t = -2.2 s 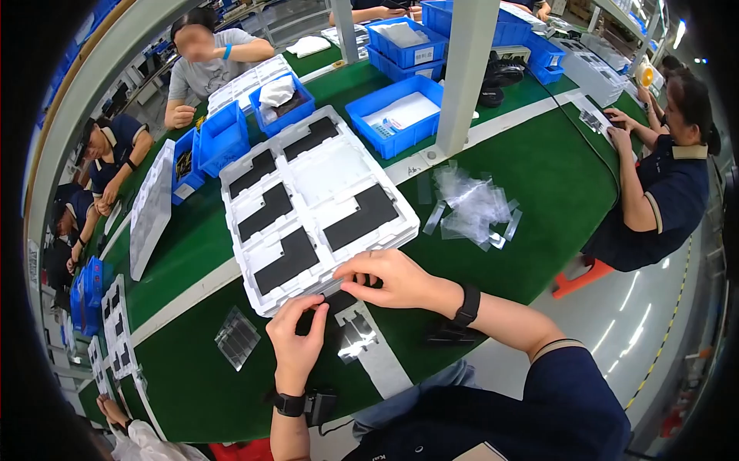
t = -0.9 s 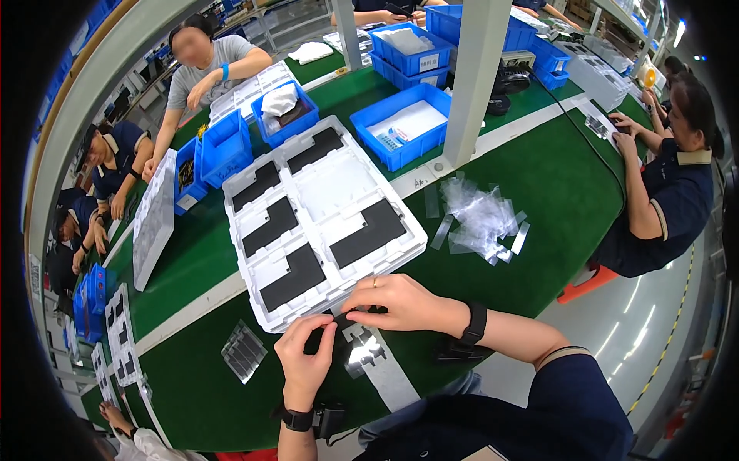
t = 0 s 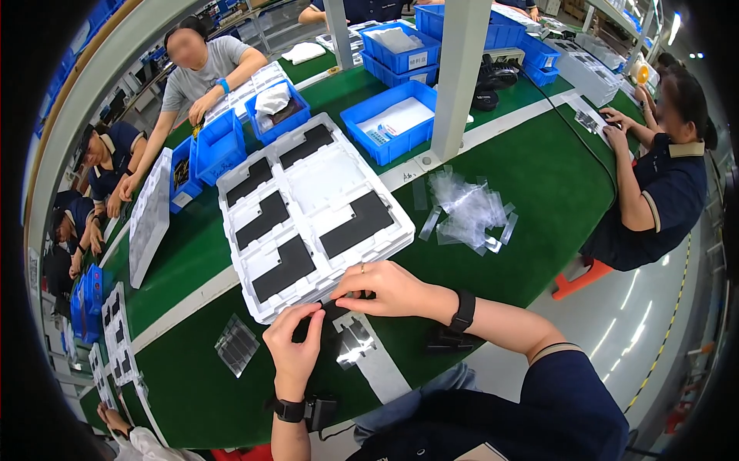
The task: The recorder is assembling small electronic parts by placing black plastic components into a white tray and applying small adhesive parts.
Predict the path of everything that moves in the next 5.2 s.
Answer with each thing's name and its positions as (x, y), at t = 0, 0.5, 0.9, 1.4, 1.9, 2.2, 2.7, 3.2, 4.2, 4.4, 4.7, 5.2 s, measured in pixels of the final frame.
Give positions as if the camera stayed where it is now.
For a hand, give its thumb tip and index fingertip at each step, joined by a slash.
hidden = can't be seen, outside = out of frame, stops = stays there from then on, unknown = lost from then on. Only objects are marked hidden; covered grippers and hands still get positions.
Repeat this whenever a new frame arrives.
right hand: (344, 305)/(340, 298) (344, 296)/(332, 278) (384, 209)/(387, 175) (566, 81)/(558, 81) (370, 269)/(357, 251) (338, 298)/(332, 286) (343, 297)/(340, 284) stops

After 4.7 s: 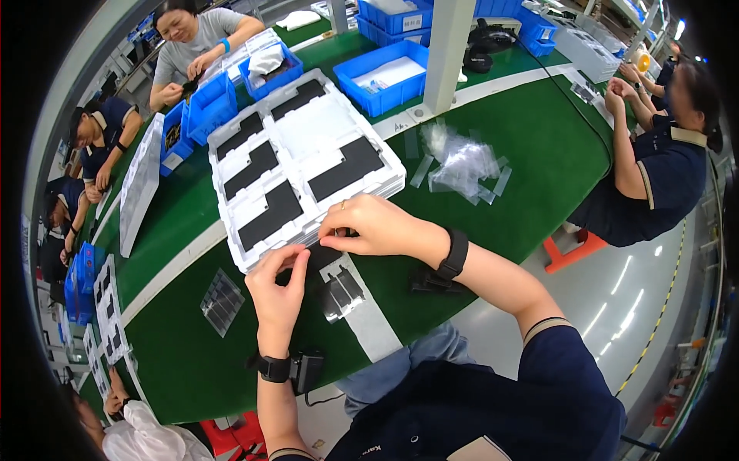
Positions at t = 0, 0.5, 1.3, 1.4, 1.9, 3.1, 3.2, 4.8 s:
black L-shaped battery: (316, 258) (314, 256) (315, 259) (314, 258) (302, 245) (388, 266) (395, 267) (390, 261)
clear sheet of black adhesive strips: (339, 294) (339, 294) (339, 294) (339, 294) (339, 294) (338, 285) (340, 284) (371, 306)
left hand: (303, 254)/(299, 248) (301, 253)/(297, 247) (304, 255)/(301, 250) (303, 259)/(299, 254) (278, 253)/(281, 242) (339, 290)/(332, 269) (340, 290)/(333, 269) (366, 317)/(356, 291)
right hand: (328, 243)/(330, 236) (327, 242)/(328, 234) (323, 249)/(325, 237) (324, 255)/(317, 239) (330, 231)/(312, 197) (412, 305)/(396, 274) (413, 305)/(398, 278) (408, 311)/(389, 298)

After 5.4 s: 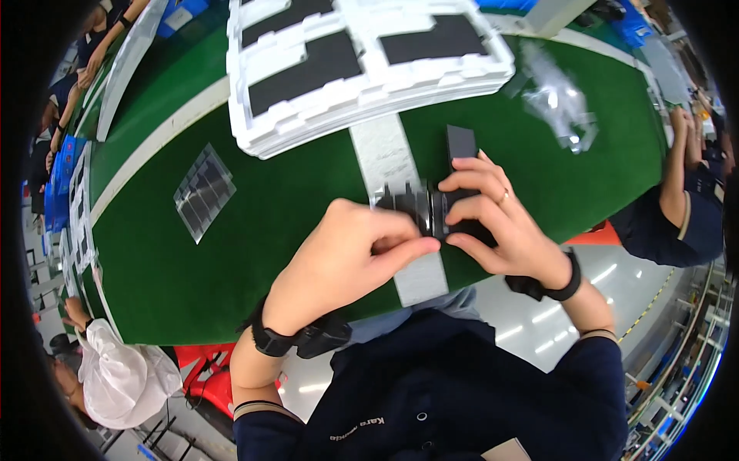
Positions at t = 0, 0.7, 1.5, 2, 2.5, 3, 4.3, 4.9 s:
black L-shaped battery: (463, 173) (382, 163) (382, 163) (382, 163) (398, 184) (381, 179) (388, 161) (389, 163)
clear sheet of black adhesive strips: (413, 210) (372, 137) (358, 125) (346, 115) (365, 127) (369, 103) (390, 80) (445, 58)
left hand: (412, 259)/(407, 234) (360, 145)/(359, 122) (359, 149)/(347, 127) (351, 151)/(339, 132) (361, 167)/(355, 144) (357, 155)/(345, 136) (356, 150)/(360, 140) (351, 144)/(358, 132)
right hand: (454, 235)/(454, 216) (405, 146)/(389, 111) (390, 140)/(391, 130) (402, 138)/(389, 120) (391, 150)/(384, 148) (379, 167)/(397, 163) (385, 132)/(387, 135) (381, 150)/(371, 111)

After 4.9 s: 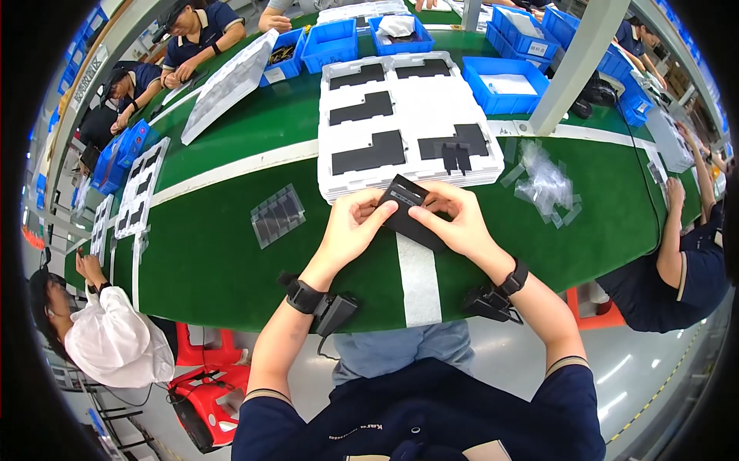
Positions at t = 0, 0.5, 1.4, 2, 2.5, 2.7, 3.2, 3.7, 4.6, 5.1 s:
black L-shaped battery: (416, 219) (416, 228) (423, 245) (412, 259) (400, 203) (400, 200) (406, 196) (441, 104) (432, 98) (432, 98)
clear sheet of black adhesive strips: (456, 157) (456, 157) (456, 157) (456, 157) (456, 157) (456, 157) (456, 157) (456, 157) (452, 159) (406, 257)
left hand: (394, 204)/(399, 198) (400, 210)/(405, 203) (411, 225)/(414, 223) (409, 221)/(420, 218) (398, 204)/(397, 186) (395, 201)/(397, 188) (403, 202)/(408, 193) (415, 214)/(422, 207) (411, 224)/(419, 219) (399, 214)/(420, 223)
right hand: (412, 211)/(409, 185) (418, 214)/(404, 183) (424, 212)/(431, 218) (429, 226)/(417, 203) (430, 204)/(425, 171) (430, 203)/(424, 170) (440, 183)/(438, 164) (455, 81)/(452, 70) (450, 179)/(448, 154) (426, 240)/(415, 231)

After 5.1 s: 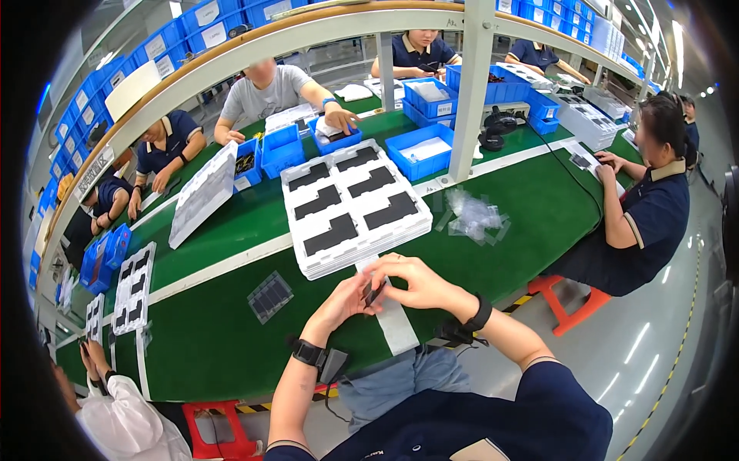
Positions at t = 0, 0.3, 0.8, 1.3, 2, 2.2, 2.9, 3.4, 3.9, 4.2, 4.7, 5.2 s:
black L-shaped battery: (319, 203) (319, 203) (319, 203) (319, 203) (319, 203) (319, 203) (319, 203) (319, 203) (322, 198) (318, 213) (351, 267) (348, 270)
clear sheet of black adhesive strips: (371, 293) (365, 275) (374, 289) (377, 283) (373, 288) (370, 289) (376, 289) (379, 291) stops
left hand: (363, 274)/(382, 279) (365, 280)/(370, 274) (364, 277)/(367, 279) (378, 288)/(372, 276) (366, 293)/(365, 278) (369, 293)/(370, 278) (371, 295)/(370, 280) (376, 298)/(378, 281) (379, 290)/(379, 278) (329, 258)/(326, 253) (354, 271)/(350, 260) (350, 267)/(349, 259)
right hand: (388, 287)/(377, 282) (382, 286)/(384, 247) (378, 276)/(380, 270) (444, 199)/(444, 198) (454, 230)/(462, 187) (449, 147)/(455, 118) (477, 224)/(473, 192) (357, 195)/(349, 180) (339, 190)/(335, 177) (353, 204)/(348, 195) (367, 269)/(360, 257) (452, 196)/(456, 175)

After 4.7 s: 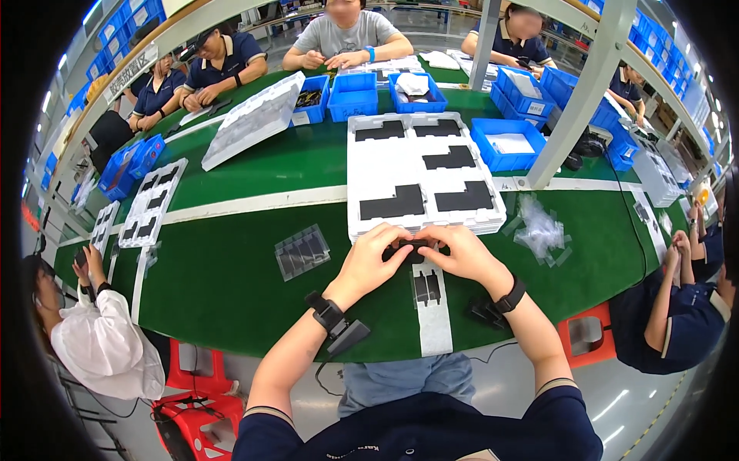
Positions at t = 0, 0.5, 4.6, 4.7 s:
black L-shaped battery: (410, 248) (405, 250) (409, 265) (409, 265)
left hand: (408, 251)/(408, 238) (404, 245)/(406, 236) (100, 370)/(62, 281) (104, 348)/(72, 265)
right hand: (422, 252)/(418, 237) (564, 217)/(572, 194) unknown

